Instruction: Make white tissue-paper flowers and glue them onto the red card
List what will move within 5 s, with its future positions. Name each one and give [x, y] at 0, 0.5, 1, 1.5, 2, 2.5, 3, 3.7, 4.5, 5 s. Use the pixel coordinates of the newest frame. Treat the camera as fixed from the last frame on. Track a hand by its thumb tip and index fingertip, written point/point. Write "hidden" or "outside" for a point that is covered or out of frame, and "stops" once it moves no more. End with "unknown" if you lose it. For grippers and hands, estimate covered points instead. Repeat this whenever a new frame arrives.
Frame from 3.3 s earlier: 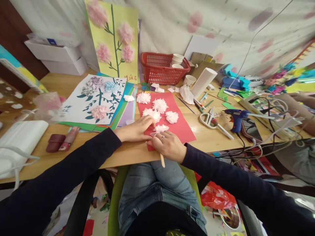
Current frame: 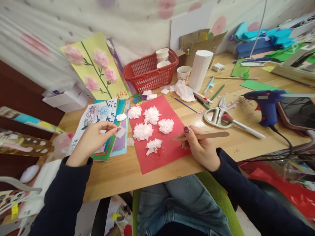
tan tweezers: [201, 136] [187, 140] [182, 141] [179, 139] [176, 137] [167, 144] [179, 138] [175, 142] [176, 143] [173, 149]
small white tissue square: [121, 132] [161, 147] [162, 143] [158, 143] [155, 145] [154, 145] hidden hidden hidden hidden
small white tissue square: [130, 142] [130, 142] [130, 142] hidden hidden hidden hidden [127, 143] [155, 156] [154, 150]
left hand: [118, 129]/[117, 131] [158, 141]/[155, 145] [156, 145]/[155, 137] [153, 167]/[149, 132] [150, 169]/[151, 136] [149, 169]/[152, 140] [145, 159]/[146, 137] [123, 141]/[121, 143] [153, 151]/[153, 149] [150, 157]/[148, 138]
right hand: [185, 129]/[179, 141] [172, 135]/[174, 147] [167, 136]/[169, 147] [164, 135]/[166, 145] [163, 133]/[165, 144] [155, 142]/[163, 152] [167, 131]/[168, 145] [163, 136]/[166, 148] [166, 136]/[168, 147] [158, 148]/[165, 156]

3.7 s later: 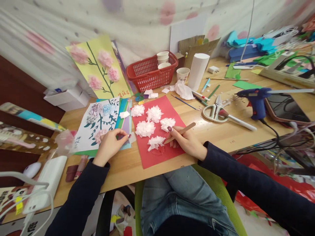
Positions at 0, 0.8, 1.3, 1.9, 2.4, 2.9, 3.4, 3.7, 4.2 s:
tan tweezers: [180, 133] [181, 134] [177, 141] [169, 134] [190, 117] [176, 113] [177, 113] [176, 113] [201, 120]
small white tissue square: [132, 138] [161, 147] [159, 142] hidden hidden hidden hidden hidden hidden
small white tissue square: hidden hidden hidden hidden hidden hidden hidden [158, 92] [159, 133]
left hand: [128, 135]/[126, 138] [158, 144]/[158, 142] [155, 150]/[152, 132] [155, 155]/[151, 129] [155, 147]/[152, 126] [150, 90]/[152, 91] [169, 89]/[168, 85] [162, 83]/[162, 86] [152, 138]/[156, 137]
right hand: [169, 128]/[170, 140] [172, 127]/[173, 139] [164, 140]/[170, 148] [156, 136]/[164, 144] [179, 107]/[176, 124] [180, 100]/[176, 113] [180, 100]/[179, 112] [179, 100]/[177, 113] [191, 106]/[186, 125]

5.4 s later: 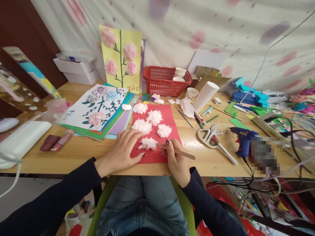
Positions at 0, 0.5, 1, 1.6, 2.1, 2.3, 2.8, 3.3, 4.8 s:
tan tweezers: [179, 152] [170, 152] [165, 151] [192, 141] [195, 125] [192, 127] [189, 126] [189, 126] [165, 152]
small white tissue square: hidden hidden hidden hidden [163, 101] [162, 101] [160, 102] [160, 103] [147, 144]
left hand: [142, 150]/[145, 136] [145, 160]/[145, 136] [145, 161]/[143, 132] [139, 122]/[149, 118] [167, 96]/[166, 98] [170, 100]/[169, 96] [167, 97]/[167, 98] [171, 99]/[170, 97] [142, 145]/[144, 146]
right hand: [168, 141]/[164, 151] [158, 144]/[158, 154] [153, 144]/[157, 153] [184, 129]/[175, 141] [188, 116]/[181, 129] [186, 117]/[180, 129] [182, 118]/[180, 130] [182, 118]/[182, 129] [156, 143]/[153, 153]

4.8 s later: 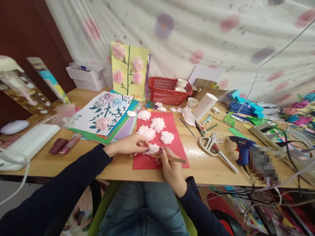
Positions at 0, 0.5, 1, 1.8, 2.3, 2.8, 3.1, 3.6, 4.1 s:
tan tweezers: [170, 158] [167, 158] [164, 145] [154, 137] [193, 138] [176, 141] [180, 153] [171, 161] [164, 158]
small white tissue square: [152, 150] [150, 149] [150, 149] [161, 147] [171, 146] [157, 150] [158, 143] [155, 150] hidden
left hand: [147, 151]/[148, 152] [149, 161]/[147, 145] [149, 163]/[145, 146] [146, 166]/[143, 147] [146, 164]/[142, 146] [147, 152]/[146, 143] [149, 152]/[150, 142] [144, 148]/[149, 145] [143, 147]/[148, 145]
right hand: [161, 149]/[158, 159] [156, 150]/[158, 160] [154, 141]/[153, 151] [144, 138]/[147, 147] [196, 125]/[178, 141] [170, 132]/[166, 145] [171, 146]/[165, 148] [162, 155]/[158, 159] [157, 155]/[153, 157]

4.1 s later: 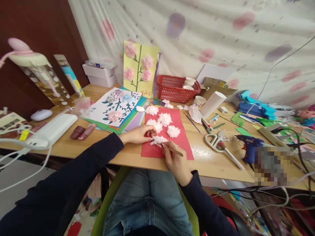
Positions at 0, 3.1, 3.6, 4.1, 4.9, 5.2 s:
tan tweezers: [171, 149] hidden hidden [196, 122] hidden hidden
stack of white tissue squares: [140, 109] [144, 100] [143, 100] [145, 102] [188, 107] [189, 110]
left hand: [151, 139]/[156, 138] [140, 110]/[144, 106] [139, 109]/[144, 108] [143, 104]/[147, 99] [184, 111]/[191, 105] [187, 111]/[191, 110]

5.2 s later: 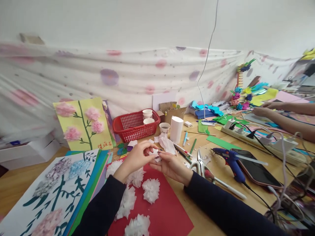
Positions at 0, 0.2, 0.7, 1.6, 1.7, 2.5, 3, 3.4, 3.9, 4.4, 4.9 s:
left hand: [155, 155]/[158, 151] [153, 154]/[155, 153] [153, 152]/[153, 154] [151, 146]/[150, 148] [153, 147]/[152, 148] [155, 149]/[154, 151] [159, 150]/[158, 153] [157, 151]/[161, 152] [156, 151]/[161, 152] [156, 152]/[162, 152] [158, 153]/[161, 153]
right hand: [157, 154]/[157, 153] [158, 153]/[155, 152] [159, 154]/[157, 152] [159, 151]/[159, 149] [159, 151]/[157, 151] [160, 150]/[162, 159] [159, 154]/[158, 158] stops

